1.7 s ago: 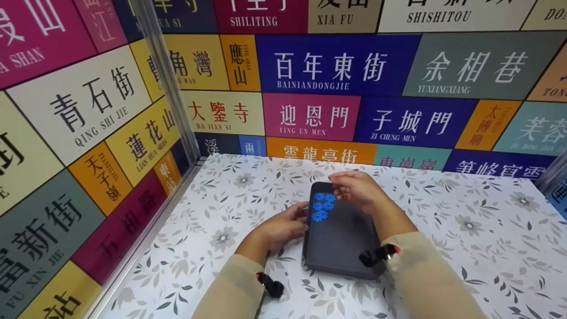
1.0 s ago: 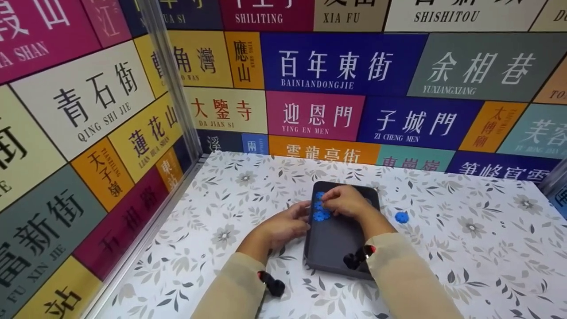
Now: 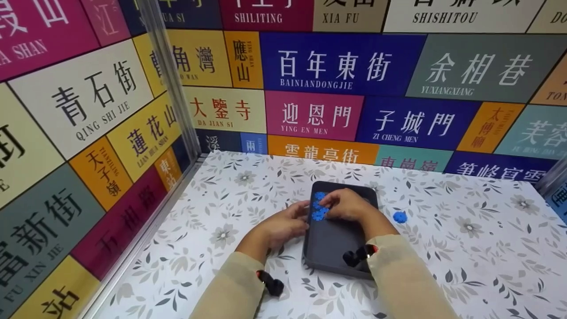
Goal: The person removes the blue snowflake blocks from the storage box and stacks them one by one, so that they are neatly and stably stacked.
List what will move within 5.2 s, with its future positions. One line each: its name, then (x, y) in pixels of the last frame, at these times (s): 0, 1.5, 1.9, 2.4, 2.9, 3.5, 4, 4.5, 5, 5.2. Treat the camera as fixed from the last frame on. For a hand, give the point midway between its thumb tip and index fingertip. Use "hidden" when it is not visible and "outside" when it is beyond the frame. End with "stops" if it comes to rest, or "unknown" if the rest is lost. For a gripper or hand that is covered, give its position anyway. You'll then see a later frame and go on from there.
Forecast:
blue snowflake block: (323, 212) (359, 192) (389, 201) (402, 211) (401, 214) stops
right hand: (329, 207) (367, 184) (396, 191) (409, 201) (409, 204) (410, 205) (410, 202) (398, 190) (357, 180) (346, 175)

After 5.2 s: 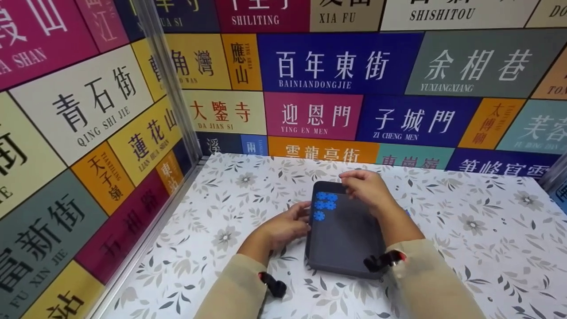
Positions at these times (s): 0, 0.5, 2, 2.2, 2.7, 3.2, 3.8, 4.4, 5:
blue snowflake block: (330, 205) (330, 205) (330, 206) (329, 207) (328, 196) (337, 173) (387, 190) (405, 208) (404, 212)
right hand: (346, 175) (342, 179) (337, 202) (337, 200) (335, 187) (347, 164) (397, 180) (413, 199) (414, 202)

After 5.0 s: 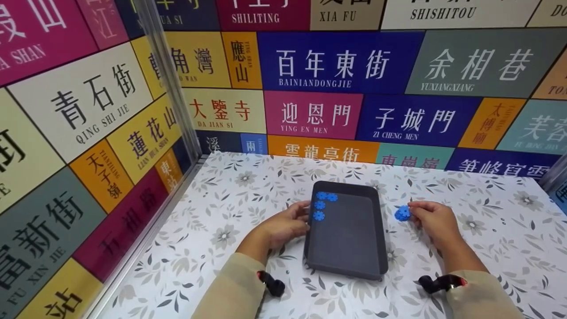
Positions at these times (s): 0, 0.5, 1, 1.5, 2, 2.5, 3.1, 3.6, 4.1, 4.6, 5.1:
right hand: (414, 202) (411, 203) (410, 203) (413, 201) (396, 185) (362, 165) (343, 177) (341, 189) (339, 192) (338, 194) (339, 186)

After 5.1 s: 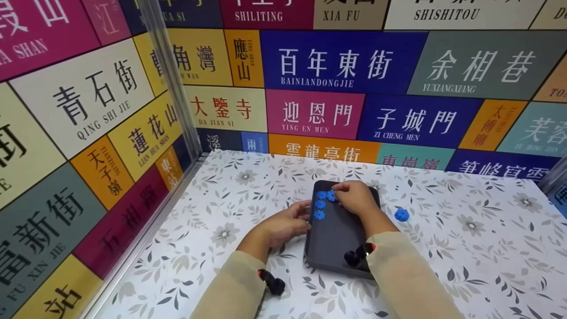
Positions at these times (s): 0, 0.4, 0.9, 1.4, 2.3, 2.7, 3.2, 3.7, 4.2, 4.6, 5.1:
blue snowflake block: (332, 195) (334, 180) (366, 174) (402, 195) (404, 212) stops
right hand: (340, 186) (343, 171) (376, 165) (412, 188) (413, 202) (411, 202) (411, 202) (413, 201) (392, 186) (357, 176) (337, 175)

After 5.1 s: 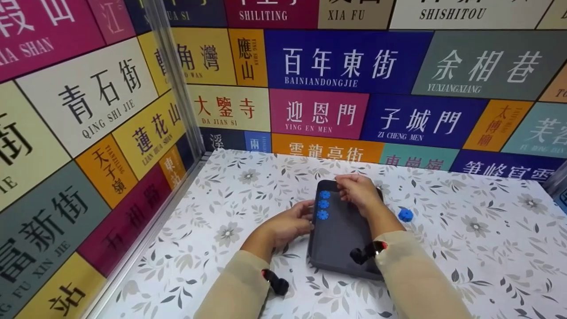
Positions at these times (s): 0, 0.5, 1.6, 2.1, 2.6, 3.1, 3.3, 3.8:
blue snowflake block: (322, 214) (322, 214) (324, 213) (325, 200) (337, 173) (370, 178) (390, 185) (409, 203)
right hand: (341, 175) (331, 198) (332, 209) (333, 190) (346, 166) (381, 169) (401, 177) (416, 195)

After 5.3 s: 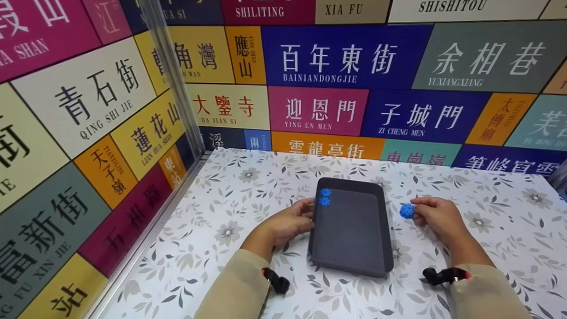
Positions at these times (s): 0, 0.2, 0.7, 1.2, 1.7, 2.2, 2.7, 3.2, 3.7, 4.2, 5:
right hand: (416, 199) (412, 199) (409, 203) (411, 201) (408, 186) (359, 173) (336, 173) (332, 191) (332, 197) stops

